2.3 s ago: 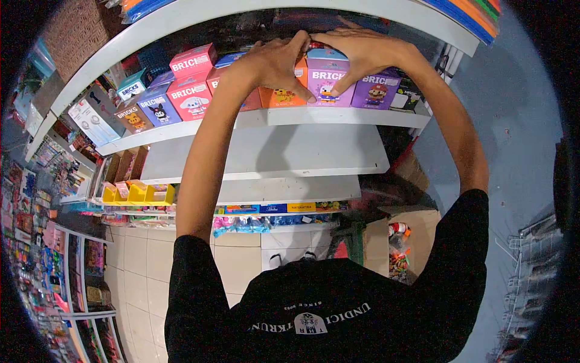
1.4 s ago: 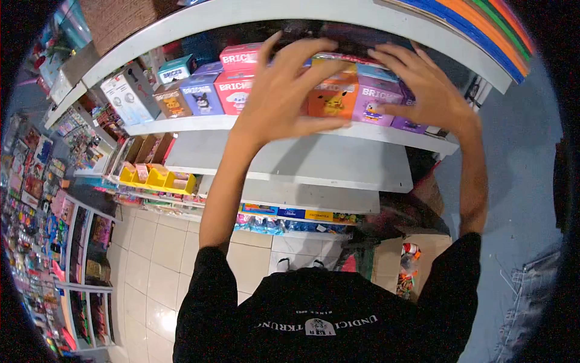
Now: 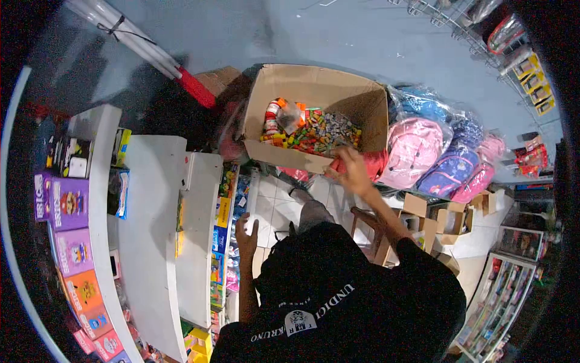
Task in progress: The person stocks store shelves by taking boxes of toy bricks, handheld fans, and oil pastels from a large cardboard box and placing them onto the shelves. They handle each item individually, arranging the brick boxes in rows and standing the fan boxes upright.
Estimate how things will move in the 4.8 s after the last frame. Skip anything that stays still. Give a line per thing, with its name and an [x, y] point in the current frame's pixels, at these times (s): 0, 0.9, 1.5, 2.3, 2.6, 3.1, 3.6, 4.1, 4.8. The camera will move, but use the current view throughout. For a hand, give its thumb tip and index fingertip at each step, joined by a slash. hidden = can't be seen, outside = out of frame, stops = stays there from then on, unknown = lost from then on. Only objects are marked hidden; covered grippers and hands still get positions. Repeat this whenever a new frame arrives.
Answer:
oil pastel case with red and blue label: hidden hidden hidden hidden [340, 156] [340, 156] [340, 156] [332, 156] [298, 116]
left hand: [256, 222]/[248, 215] [295, 158]/[296, 151] [295, 154]/[293, 150] [295, 153]/[293, 149] [294, 156]/[292, 150] [295, 153]/[292, 148] [296, 153]/[293, 147] [297, 150]/[295, 144] [258, 120]/[289, 108]
right hand: [328, 171]/[336, 155] [339, 143]/[340, 145] [336, 158]/[338, 153] [342, 162]/[340, 154] [343, 161]/[340, 152] [339, 147]/[334, 137] [339, 140]/[339, 130] [337, 158]/[339, 152] [303, 104]/[297, 97]

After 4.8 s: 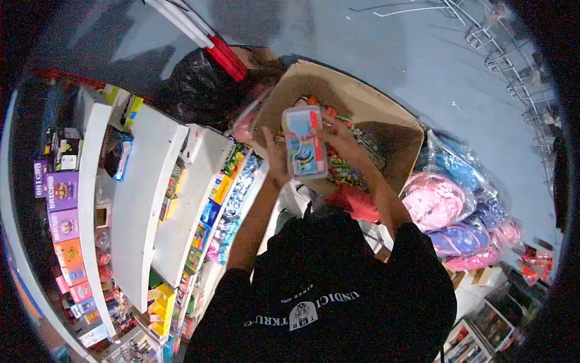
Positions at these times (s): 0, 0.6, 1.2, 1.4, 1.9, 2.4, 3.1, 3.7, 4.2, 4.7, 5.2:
oil pastel case with red and blue label: [304, 142] [274, 157] [281, 143] [280, 177] [257, 131] [262, 176] [233, 188] [224, 201] [206, 234] [174, 292] [136, 298]
red cloth: [354, 202] [355, 205] [289, 178] [283, 150] [266, 166] [288, 201] [356, 201] [357, 204] [345, 210] stops
left hand: [262, 130]/[303, 125] [242, 143]/[280, 136] [263, 153]/[296, 143] [264, 155]/[292, 148] [248, 158]/[271, 146] [234, 172]/[249, 162] [210, 187]/[224, 174] [203, 204]/[213, 192] [196, 247]/[203, 237] [178, 301]/[180, 297] [137, 304]/[138, 307]
right hand: [314, 131]/[315, 116] [360, 220]/[348, 191] [282, 200]/[275, 176] [280, 163]/[280, 133] [267, 200]/[250, 183] [267, 159]/[258, 161] [355, 190]/[354, 170] [341, 210]/[333, 181] [233, 221]/[222, 198] [194, 290]/[165, 269] [225, 269]/[214, 256]

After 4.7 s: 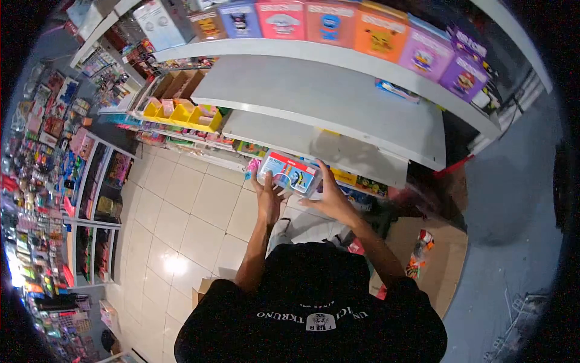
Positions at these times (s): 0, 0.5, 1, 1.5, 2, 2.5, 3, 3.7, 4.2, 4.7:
oil pastel case with red and blue label: [289, 173] [227, 95] [223, 85] [224, 78] [226, 60] [229, 60] [231, 60] [235, 61] hidden hidden
left hand: [268, 173]/[260, 169] [218, 97]/[205, 95] [226, 89]/[207, 81] [236, 95]/[227, 78] [240, 70]/[232, 58] [241, 67]/[233, 56] [242, 68]/[237, 56] [244, 66]/[236, 55] [297, 144]/[300, 136] [313, 240]/[318, 238]
right hand: [301, 201]/[318, 159] [298, 212]/[306, 196] [311, 257]/[319, 254] [312, 272]/[313, 272] [307, 267]/[306, 266] [308, 277]/[309, 278] [309, 271]/[311, 271] [313, 274]/[312, 272] [338, 273]/[342, 272] [414, 314]/[413, 311]

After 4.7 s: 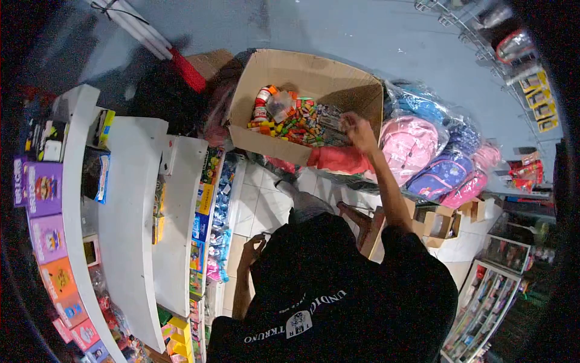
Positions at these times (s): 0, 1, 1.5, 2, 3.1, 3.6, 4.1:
clear plastic case with gray contents: [330, 119] [332, 125] [334, 124] [337, 127] [287, 117] [229, 193] [207, 263]
left hand: [265, 242]/[263, 237] [254, 257]/[254, 257] [258, 253]/[256, 254] [257, 247]/[255, 247] [258, 182]/[251, 174] [209, 205]/[204, 195] [195, 285]/[190, 277]
right hand: [346, 121]/[344, 121] [339, 134]/[344, 131] [339, 136]/[344, 131] [342, 139]/[346, 134] [303, 120]/[299, 120] [235, 193]/[226, 177] [223, 270]/[200, 257]

